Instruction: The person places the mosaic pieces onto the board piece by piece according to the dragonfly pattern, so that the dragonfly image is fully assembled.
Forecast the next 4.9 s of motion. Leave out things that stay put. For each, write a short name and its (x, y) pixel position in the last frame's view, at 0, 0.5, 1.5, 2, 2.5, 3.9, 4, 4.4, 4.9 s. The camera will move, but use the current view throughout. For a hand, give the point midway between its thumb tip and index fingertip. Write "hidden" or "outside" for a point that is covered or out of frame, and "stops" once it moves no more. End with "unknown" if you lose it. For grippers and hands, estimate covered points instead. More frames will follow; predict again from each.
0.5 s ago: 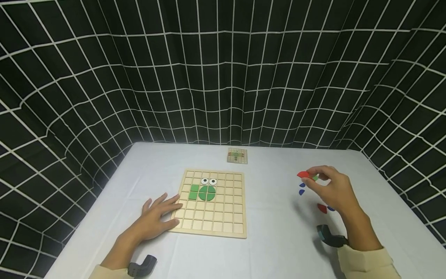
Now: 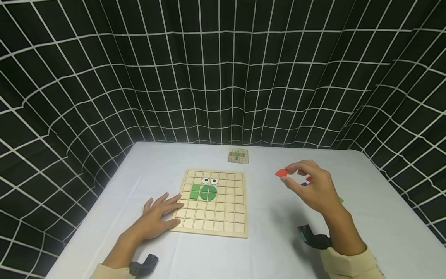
red quarter-circle piece: (282, 173) (242, 171) (189, 176) (188, 184) (187, 187) stops
right hand: (290, 177) (249, 173) (195, 177) (193, 184) (193, 187) (237, 171) (247, 173) (286, 176) (320, 182)

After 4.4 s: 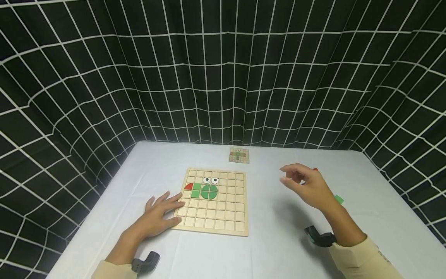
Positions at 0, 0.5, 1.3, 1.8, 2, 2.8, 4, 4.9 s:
red quarter-circle piece: (324, 207) (324, 207) (324, 207) (320, 204) (319, 204) (316, 188) (246, 175) (193, 182)
right hand: (286, 176) (320, 181) (328, 206) (322, 206) (323, 206) (321, 192) (252, 178) (197, 183)

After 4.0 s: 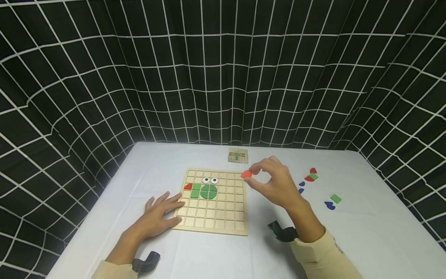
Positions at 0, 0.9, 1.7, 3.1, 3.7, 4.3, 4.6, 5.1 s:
red quarter-circle piece: (246, 174) (193, 182) (187, 193) stops
right hand: (252, 177) (197, 183) (192, 195) (238, 169) (302, 174) (343, 180) (347, 187) (344, 196)

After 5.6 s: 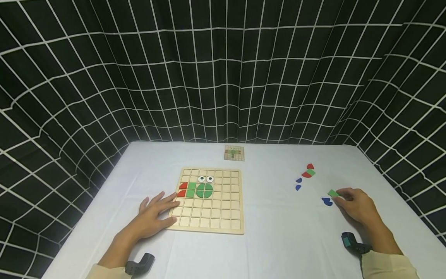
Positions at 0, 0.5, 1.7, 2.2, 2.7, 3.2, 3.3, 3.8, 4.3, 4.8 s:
green square piece: (333, 194) (335, 188) (272, 168) (239, 168) (221, 172) (217, 183) (217, 185) stops
right hand: (341, 197) (342, 191) (280, 171) (246, 170) (228, 174) (224, 183) (223, 185) (223, 186) (228, 174) (267, 158)

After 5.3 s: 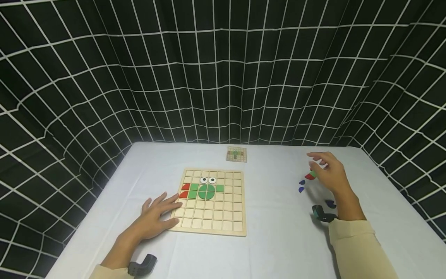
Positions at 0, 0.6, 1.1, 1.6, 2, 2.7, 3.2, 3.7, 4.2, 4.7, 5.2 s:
green square piece: (313, 174) (316, 174) (322, 179) (323, 178) (318, 174) (282, 178) (246, 180) (225, 181) (219, 193) (219, 197) (219, 197)
right hand: (314, 158) (321, 175) (326, 180) (329, 180) (324, 175) (290, 182) (252, 184) (230, 183) (223, 193) (223, 196) (249, 171)

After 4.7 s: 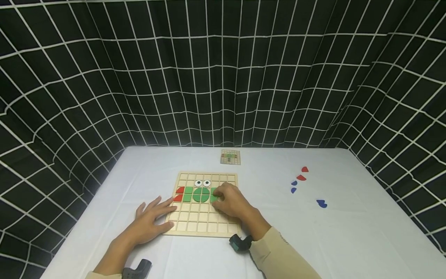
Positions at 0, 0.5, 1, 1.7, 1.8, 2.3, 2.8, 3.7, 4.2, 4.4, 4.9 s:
red quarter-circle piece: (305, 169) (305, 169) (305, 169) (305, 169) (305, 169) (306, 169) (305, 171) (308, 172) (311, 165) (306, 166) (284, 169)
right hand: (218, 198) (243, 172) (287, 161) (310, 165) (311, 167) (312, 168) (312, 176) (311, 175) (312, 165) (307, 165) (284, 167)

